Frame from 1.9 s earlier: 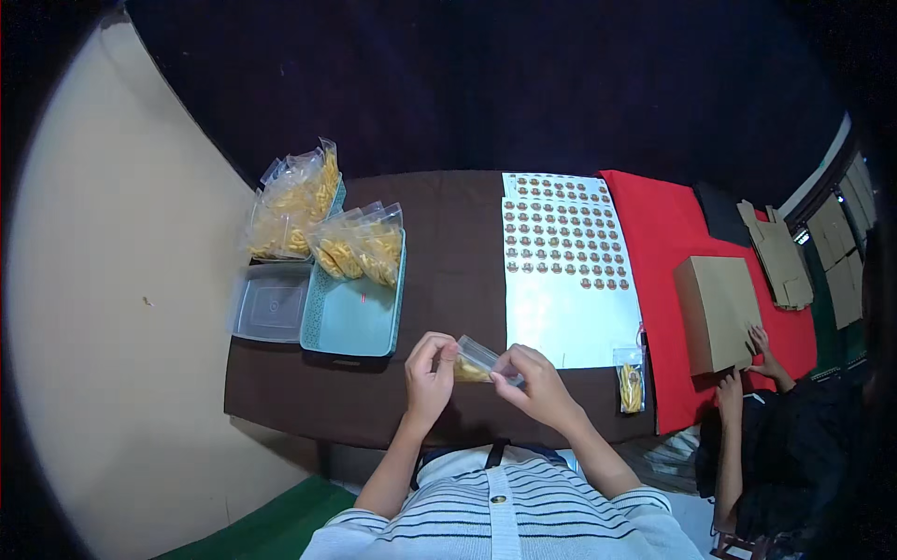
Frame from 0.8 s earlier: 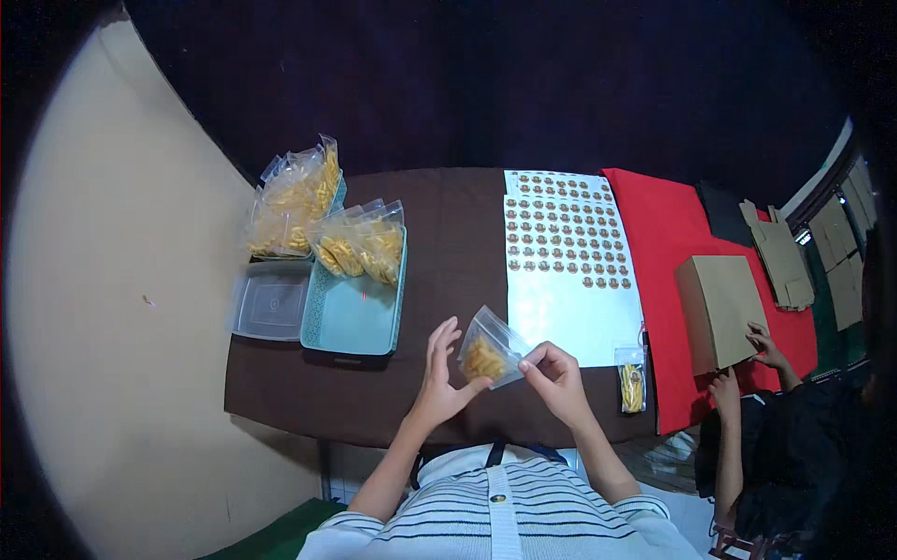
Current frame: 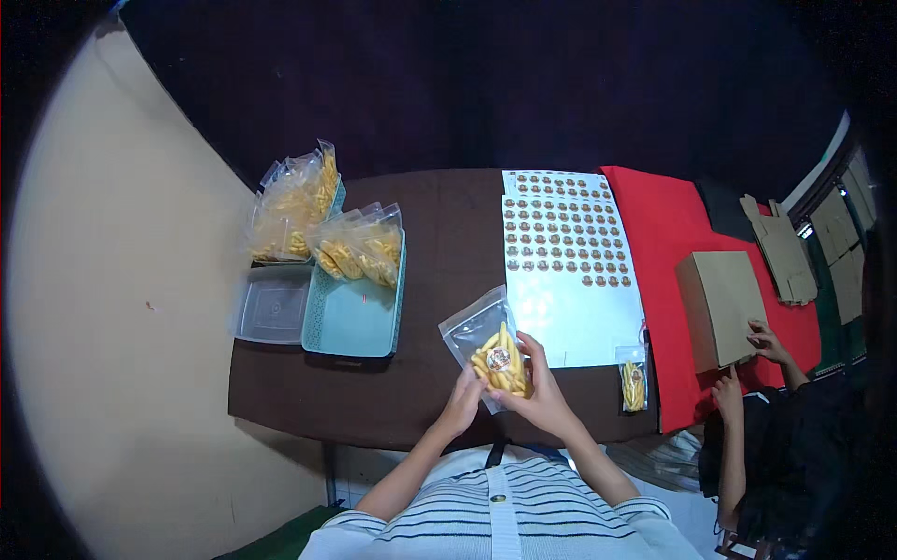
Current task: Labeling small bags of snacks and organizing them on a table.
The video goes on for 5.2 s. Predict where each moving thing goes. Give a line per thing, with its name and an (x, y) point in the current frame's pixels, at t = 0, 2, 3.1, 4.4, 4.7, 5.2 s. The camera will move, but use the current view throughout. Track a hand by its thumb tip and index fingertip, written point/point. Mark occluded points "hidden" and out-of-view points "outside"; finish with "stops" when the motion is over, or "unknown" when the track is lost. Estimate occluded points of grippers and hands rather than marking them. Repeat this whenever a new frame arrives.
clear zip bag of yellow snack sticks: (492, 354) (605, 386) stops
clear zip bag of yellow snack sticks: hidden (384, 258) (505, 343) (481, 356) (488, 352) (492, 352)
left hand: (481, 377)/(480, 352) (416, 301)/(395, 275) (473, 353)/(470, 322) (485, 363)/(485, 352) (493, 361)/(492, 349) (496, 361)/(495, 348)
right hand: (497, 394)/(520, 336) (591, 387)/(610, 372) (541, 371)/(526, 362) (582, 300)/(584, 289) stops

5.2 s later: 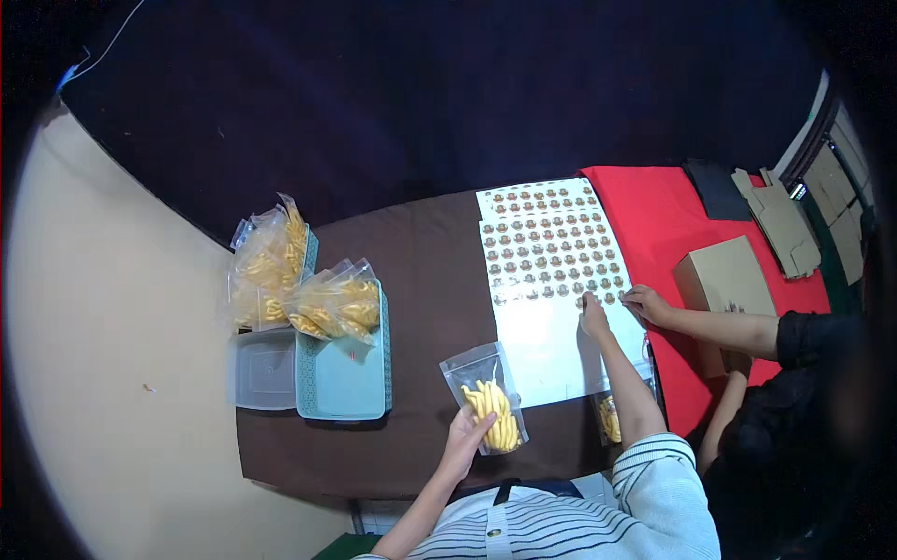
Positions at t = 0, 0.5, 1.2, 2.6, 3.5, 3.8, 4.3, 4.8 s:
small round label sticker: (580, 302) hidden hidden hidden hidden hidden hidden (531, 325)
right hand: (586, 312)/(586, 299) (586, 309)/(583, 302) (584, 308)/(576, 297) (581, 304)/(587, 304) (585, 303)/(587, 299) (582, 306)/(584, 299) (585, 308)/(586, 304) (544, 318)/(545, 315)

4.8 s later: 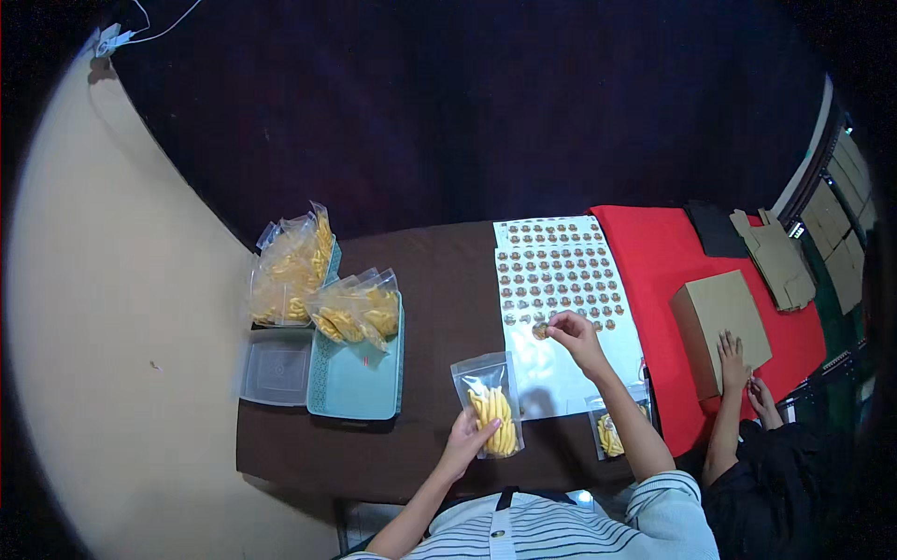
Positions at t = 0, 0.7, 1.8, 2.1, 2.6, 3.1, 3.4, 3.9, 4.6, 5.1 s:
small round label sticker: (541, 330) (500, 406) (496, 410) (497, 413) (504, 412) (508, 411) (512, 405) (501, 409) stops
right hand: (551, 331)/(551, 328) (509, 404)/(514, 390) (506, 405)/(516, 389) (506, 409)/(516, 390) (513, 407)/(525, 391) (519, 413)/(532, 400) (525, 408)/(541, 396) (513, 404)/(530, 388) stops

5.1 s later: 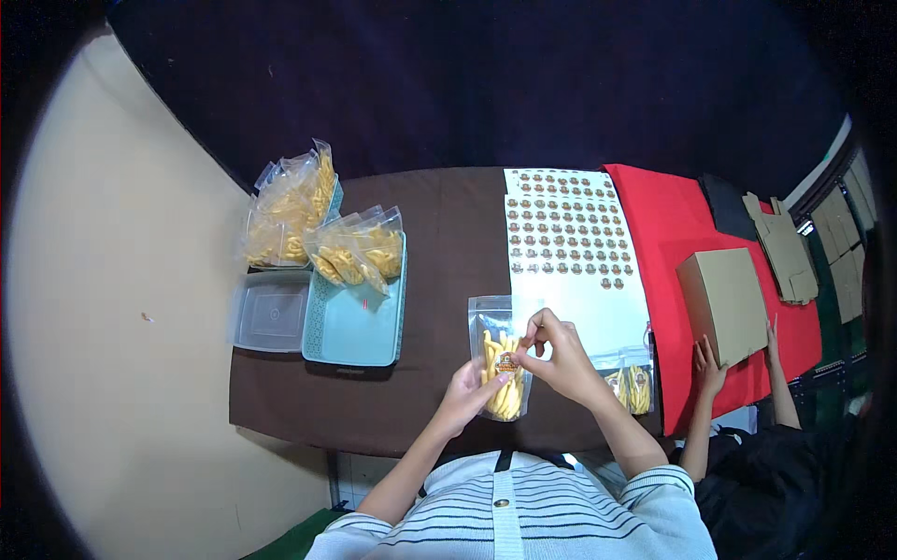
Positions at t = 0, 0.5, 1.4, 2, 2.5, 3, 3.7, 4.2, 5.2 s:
clear zip bag of yellow snack sticks: (500, 364) (494, 365) (497, 364) (499, 366) (500, 368) (504, 371) (509, 380) (505, 380) (494, 382)
small round label sticker: (506, 363) (500, 365) (509, 364) (505, 367) (507, 370) (509, 372) (515, 379) (511, 380) (503, 381)
left hand: (505, 375)/(504, 360) (500, 376)/(498, 360) (498, 363)/(504, 355) (495, 364)/(504, 359) (500, 367)/(508, 364) (498, 371)/(507, 365) (513, 392)/(517, 374) (503, 378)/(510, 373) (491, 378)/(496, 374)
right hand: (518, 356)/(535, 340) (518, 348)/(538, 334) (508, 371)/(517, 353) (520, 369)/(514, 356) (516, 370)/(513, 362) (523, 372)/(518, 366) (528, 369)/(527, 374) (516, 377)/(520, 374) (500, 390)/(507, 374)

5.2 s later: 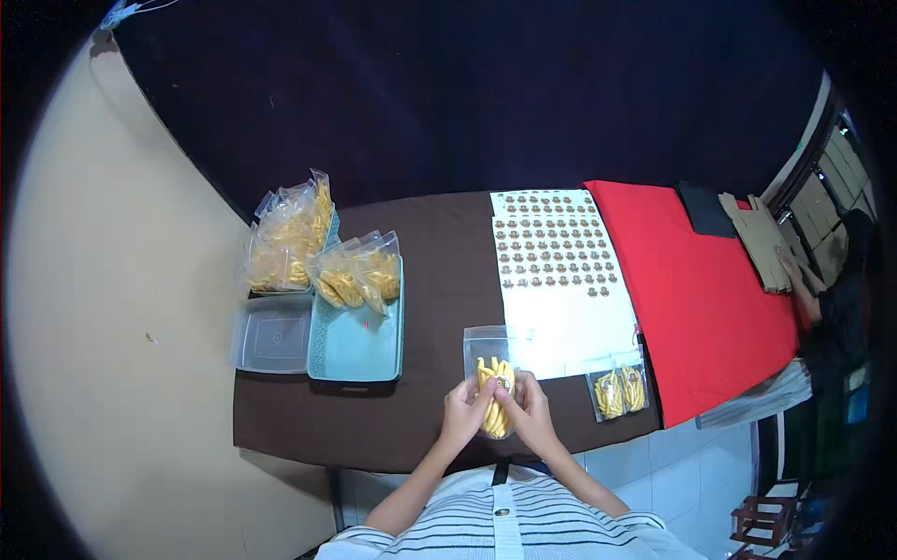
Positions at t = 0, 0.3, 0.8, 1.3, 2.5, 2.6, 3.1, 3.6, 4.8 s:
clear zip bag of yellow snack sticks: (493, 385) (484, 389) (486, 389) (478, 391) (449, 393) (448, 391) stops
small round label sticker: (502, 384) (488, 388) (485, 390) (482, 393) (457, 394) (455, 395) (444, 398) stops
left hand: (490, 381)/(495, 379) (478, 384)/(483, 383) (479, 386)/(482, 385) (471, 388)/(476, 388) (447, 372)/(447, 368) (448, 378)/(450, 373) (429, 372)/(431, 369) stops
right hand: (499, 391)/(506, 378) (496, 396)/(495, 384) (494, 389)/(494, 381) (490, 390)/(489, 384) (461, 379)/(462, 369) (462, 379)/(465, 373) (470, 381)/(476, 377) (480, 379)/(486, 373) (467, 377)/(473, 372)

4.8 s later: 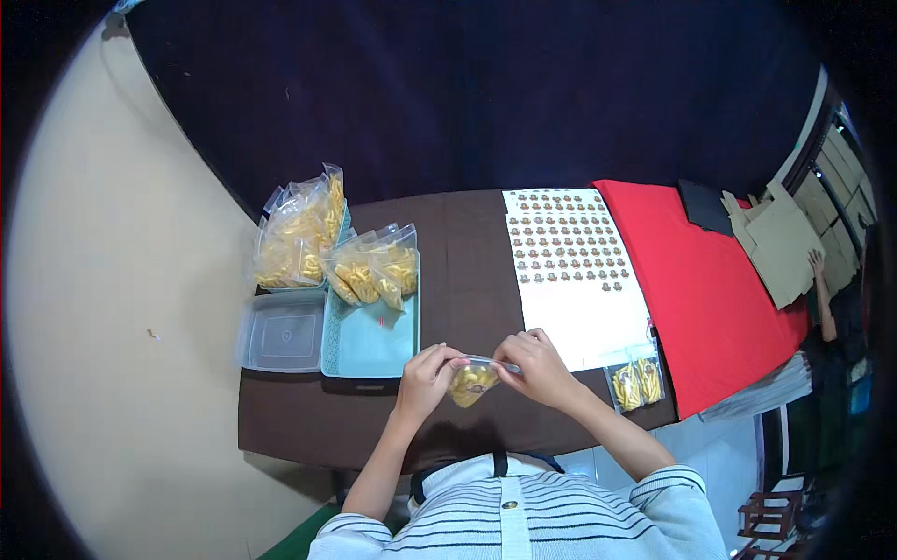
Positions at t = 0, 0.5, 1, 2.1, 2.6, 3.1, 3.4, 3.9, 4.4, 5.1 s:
clear zip bag of yellow snack sticks: (474, 378) (477, 378) (493, 366) (483, 380) (473, 387) (463, 376) (465, 374) (477, 383) (479, 394) (461, 377)
small round label sticker: (476, 388) (478, 388) (489, 374) hidden hidden hidden hidden hidden hidden hidden
left hand: (463, 359)/(459, 358) (462, 360)/(459, 359) (475, 350)/(466, 332) (472, 358)/(477, 361) (460, 353)/(465, 361) (443, 345)/(449, 353) (438, 341)/(446, 349) (458, 357)/(463, 366) (467, 369)/(466, 372) (437, 355)/(442, 363)
right hand: (498, 368)/(504, 362) (512, 368)/(517, 364) (521, 361)/(525, 359) (485, 366)/(495, 357) (472, 369)/(486, 366) (482, 374)/(489, 368) (490, 375)/(498, 369) (499, 384)/(505, 378) (482, 382)/(490, 378) (494, 386)/(499, 385)

